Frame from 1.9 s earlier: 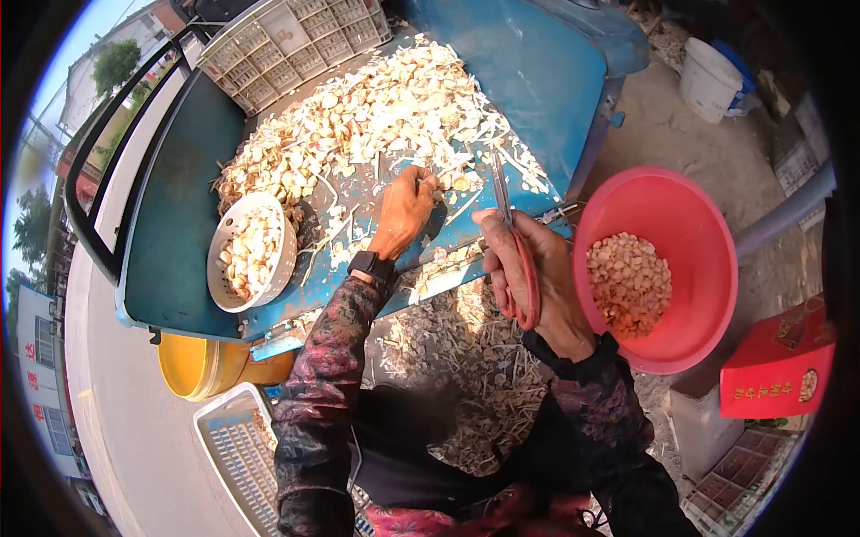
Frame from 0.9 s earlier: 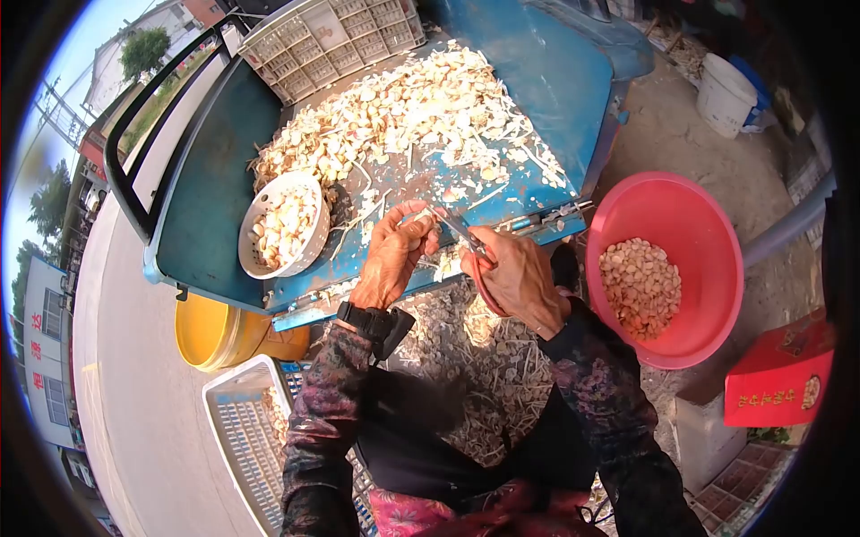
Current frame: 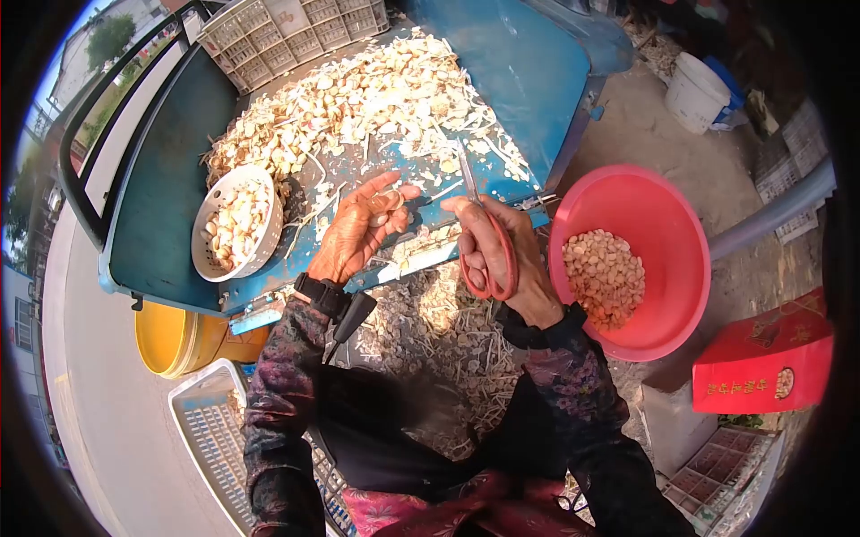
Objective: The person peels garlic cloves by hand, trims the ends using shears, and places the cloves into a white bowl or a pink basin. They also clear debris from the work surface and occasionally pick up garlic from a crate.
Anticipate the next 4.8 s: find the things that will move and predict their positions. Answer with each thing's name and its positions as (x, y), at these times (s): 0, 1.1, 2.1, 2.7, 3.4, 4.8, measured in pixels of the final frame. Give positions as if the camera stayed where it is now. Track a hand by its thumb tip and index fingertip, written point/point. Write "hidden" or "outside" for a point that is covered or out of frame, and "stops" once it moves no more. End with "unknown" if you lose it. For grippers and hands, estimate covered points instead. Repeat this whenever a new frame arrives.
red-handled shears: (480, 222) (486, 214) (475, 223) (464, 210) (442, 240) (455, 232)
small handful of garlic cloves: (383, 211) hidden hidden hidden (405, 236) (416, 217)
left hand: (392, 190)/(402, 177) (408, 162)/(410, 160) (396, 167)/(395, 164) (411, 178)/(412, 184) (422, 205)/(422, 222) (420, 207)/(426, 223)
right hand: (460, 204)/(458, 228) (467, 204)/(457, 209) (454, 218)/(463, 212) (450, 225)/(462, 205) (431, 246)/(444, 240) (428, 227)/(431, 239)

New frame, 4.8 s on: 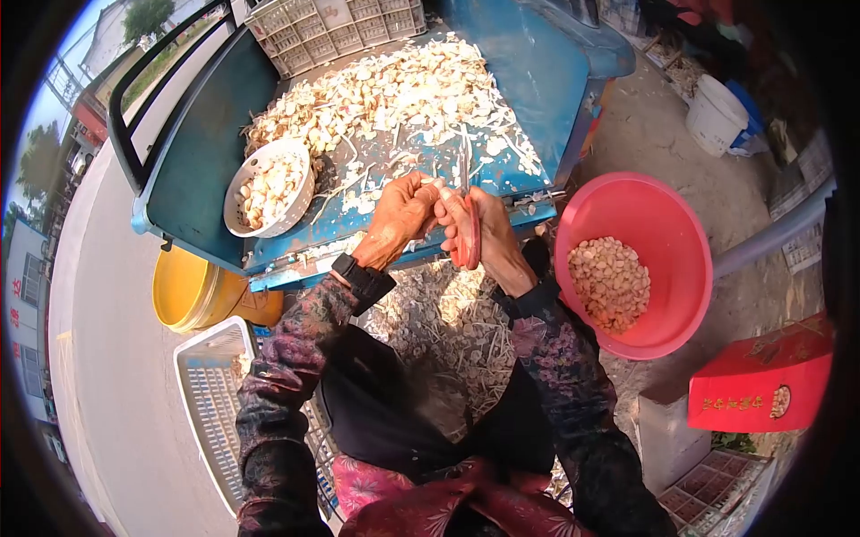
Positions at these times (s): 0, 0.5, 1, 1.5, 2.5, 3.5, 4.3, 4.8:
red-handled shears: (466, 205) (413, 227) (452, 199) (492, 165) (523, 149) (520, 160) (477, 167) (457, 158)
small handful of garlic cloves: (434, 189) (415, 256) hidden hidden hidden hidden hidden hidden
left hand: (438, 181)/(442, 197) (422, 218)/(434, 218) (302, 152)/(299, 135) (425, 235)/(427, 211) (435, 187)/(431, 185) (454, 156)/(453, 135) (369, 192)/(388, 189) (371, 195)/(390, 192)
right hand: (443, 197)/(445, 211) (415, 228)/(425, 213) (440, 195)/(455, 186) (485, 163)/(490, 171) (511, 157)/(510, 163) (500, 164)/(500, 168) (508, 161)/(517, 145) (445, 99)/(446, 93)

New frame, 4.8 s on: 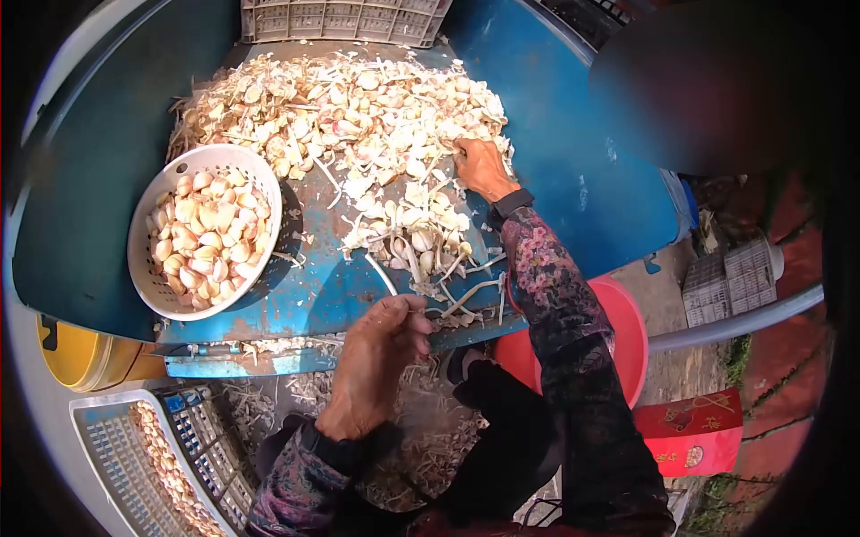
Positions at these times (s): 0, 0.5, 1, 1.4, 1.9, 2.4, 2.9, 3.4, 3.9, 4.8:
garlic clove: hidden hidden hidden (453, 176) (456, 171) (477, 407) (216, 438) hidden hidden hidden
garlic clove: hidden hidden hidden hidden hidden hidden hidden (409, 167) (428, 173) (338, 168)
left hand: (398, 305)/(422, 304) (396, 266)/(418, 268) (395, 250)/(416, 247) (380, 237)/(405, 234) (380, 235)/(407, 234) (388, 245)/(411, 244) (375, 245)/(401, 243) (376, 253)/(400, 248) (386, 249)/(405, 245) (384, 245)/(403, 245)
right hand: (459, 153)/(458, 144) (480, 172)/(480, 176) (435, 175)/(444, 168) (451, 180)/(459, 177) (462, 161)/(451, 163) (481, 530)/(363, 520) (232, 454)/(209, 397) (410, 169)/(416, 163) (432, 177)/(433, 169) outside/(457, 500)

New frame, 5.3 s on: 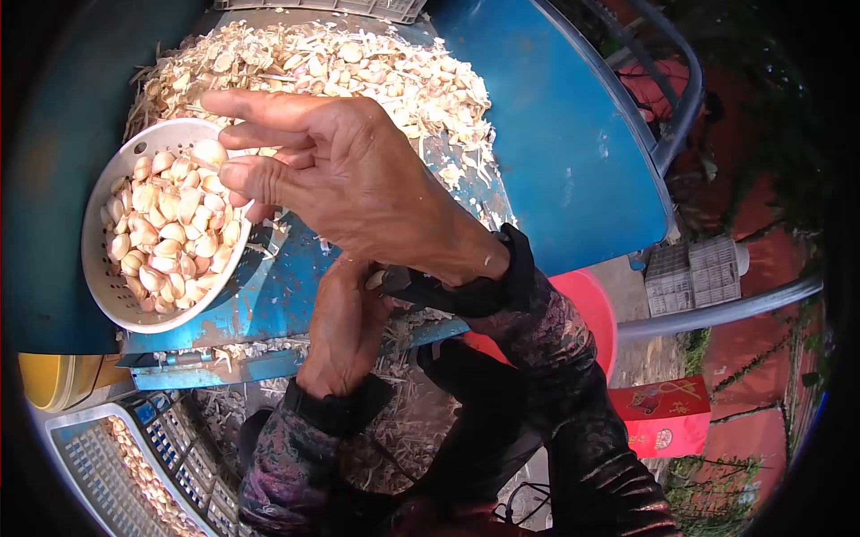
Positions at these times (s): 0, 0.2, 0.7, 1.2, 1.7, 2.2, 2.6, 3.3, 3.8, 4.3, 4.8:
handful of garlic cloves: (373, 278) (371, 279) (373, 271) (377, 269) (415, 357) (461, 452) (493, 511) (426, 407) (379, 320) (362, 305) (350, 302)
garlic clove: hidden hidden hidden hidden (468, 181) (501, 330) (537, 457) (468, 410) hidden hidden hidden
left hand: (370, 242)/(389, 234) (366, 240)/(388, 237) (371, 233)/(391, 229) (370, 226)/(386, 238) outside unknown
right hand: (235, 173)/(220, 130) (405, 92)/(409, 92) (413, 147)/(412, 135) (423, 129)/(430, 120) (475, 186)/(476, 182) (516, 343)/(510, 327) (550, 459)/(544, 441) (476, 417)/(471, 403) (408, 232)/(411, 214) (379, 194)/(376, 177) (361, 196)/(362, 186)

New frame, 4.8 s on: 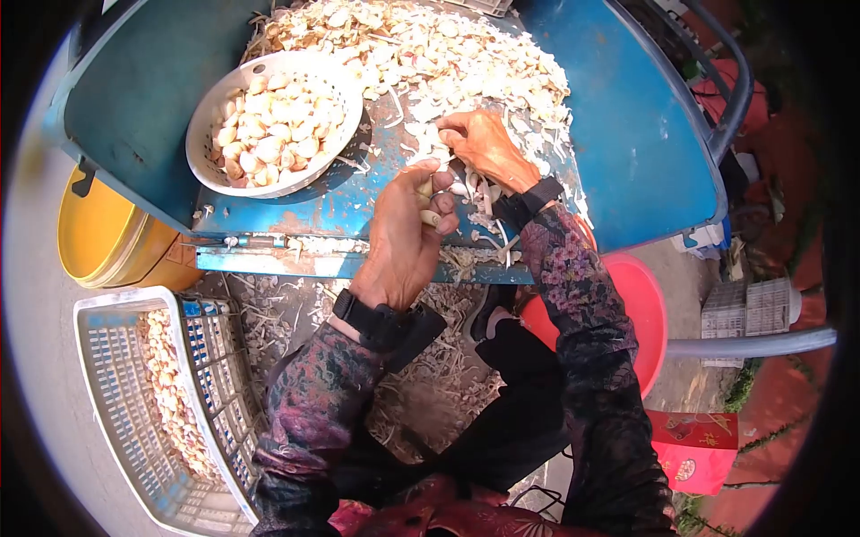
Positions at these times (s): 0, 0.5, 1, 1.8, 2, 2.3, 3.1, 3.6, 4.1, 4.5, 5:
handful of garlic cloves: (427, 205) (426, 213) hidden hidden hidden hidden hidden (430, 261) (493, 278) (450, 235) (394, 202)
garlic clove: hidden (462, 140) (436, 156) (520, 174) (625, 281) hidden hidden hidden hidden hidden hidden
left hand: (427, 169)/(434, 167) (431, 163)/(438, 169) (437, 159)/(441, 176) (436, 164)/(446, 157) (484, 192)/(492, 198) (613, 427)/(600, 410) outside/(617, 520) (440, 205)/(449, 222) (502, 242)/(507, 250) (461, 186)/(474, 181) (395, 144)/(409, 134)
right hand: (449, 136)/(451, 131) (462, 154)/(464, 153) (452, 146)/(442, 146) (532, 171)/(520, 163) (630, 281)/(629, 268) (638, 331)/(639, 318) (483, 133)/(483, 123) (492, 151)/(490, 133) (520, 258)/(512, 233) (532, 161)/(528, 149) (504, 192)/(497, 178)

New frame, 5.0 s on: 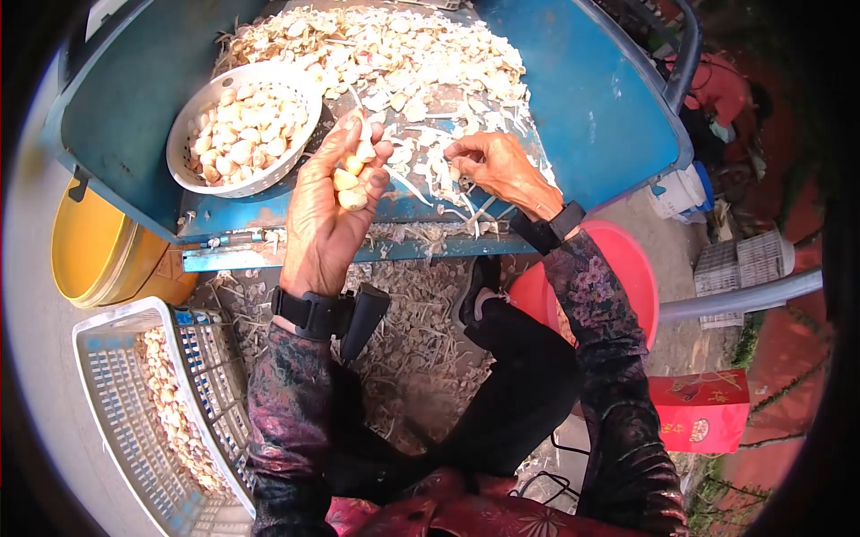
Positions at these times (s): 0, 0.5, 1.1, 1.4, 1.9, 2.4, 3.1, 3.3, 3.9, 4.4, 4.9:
handful of garlic cloves: (352, 179) (375, 187) (413, 211) (426, 216) (440, 228) (429, 229) (440, 230) (444, 234) (509, 182) hidden hidden
garlic clove: hidden hidden (483, 161) (634, 508) (648, 219) (608, 202) (563, 185) (553, 181) hidden hidden hidden
left hand: (345, 125)/(359, 117) (367, 134)/(386, 129) (425, 165)/(430, 162) (441, 174)/(444, 169) (447, 184)/(449, 180) (444, 191)/(448, 185) (454, 191)/(459, 189) (439, 178)/(468, 190) (535, 143)/(535, 141) (415, 130)/(430, 129) (381, 149)/(401, 148)
right hand: (463, 166)/(455, 154) (469, 182)/(457, 161) (484, 166)/(484, 153) (610, 484)/(621, 452) (677, 246)/(604, 200) unknown

